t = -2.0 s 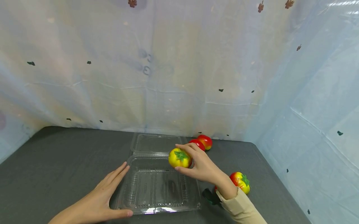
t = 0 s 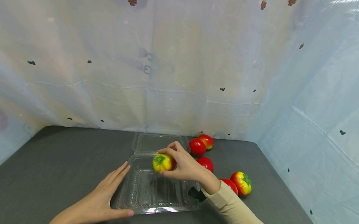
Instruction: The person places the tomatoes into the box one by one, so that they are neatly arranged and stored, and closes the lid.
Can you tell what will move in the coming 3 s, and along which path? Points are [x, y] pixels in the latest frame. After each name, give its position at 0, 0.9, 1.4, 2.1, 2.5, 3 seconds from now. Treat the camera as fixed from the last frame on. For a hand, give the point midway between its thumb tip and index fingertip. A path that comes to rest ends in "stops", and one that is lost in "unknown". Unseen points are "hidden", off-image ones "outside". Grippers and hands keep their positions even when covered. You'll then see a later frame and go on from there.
red and yellow tomato: [164, 163] [155, 169] [151, 171] [145, 171] [143, 171] [142, 171]
right hand: [157, 164] [148, 169] [144, 172] [139, 170] [138, 169] [144, 168]

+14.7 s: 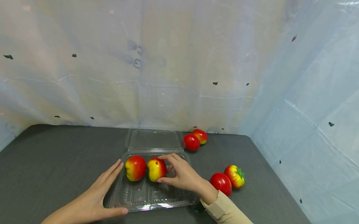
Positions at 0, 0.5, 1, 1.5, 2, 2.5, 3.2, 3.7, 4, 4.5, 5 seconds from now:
right hand: [155, 170] [160, 170] [166, 168] [176, 166] [186, 166] [194, 169] [201, 176] [205, 183] [208, 188] [209, 189] [206, 182]

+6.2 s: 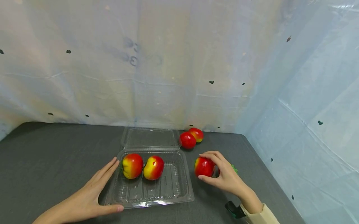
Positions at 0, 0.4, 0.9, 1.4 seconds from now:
red and yellow tomato: [205, 167] [200, 163] [194, 161] [184, 161]
right hand: [197, 168] [193, 164] [188, 161] [181, 161]

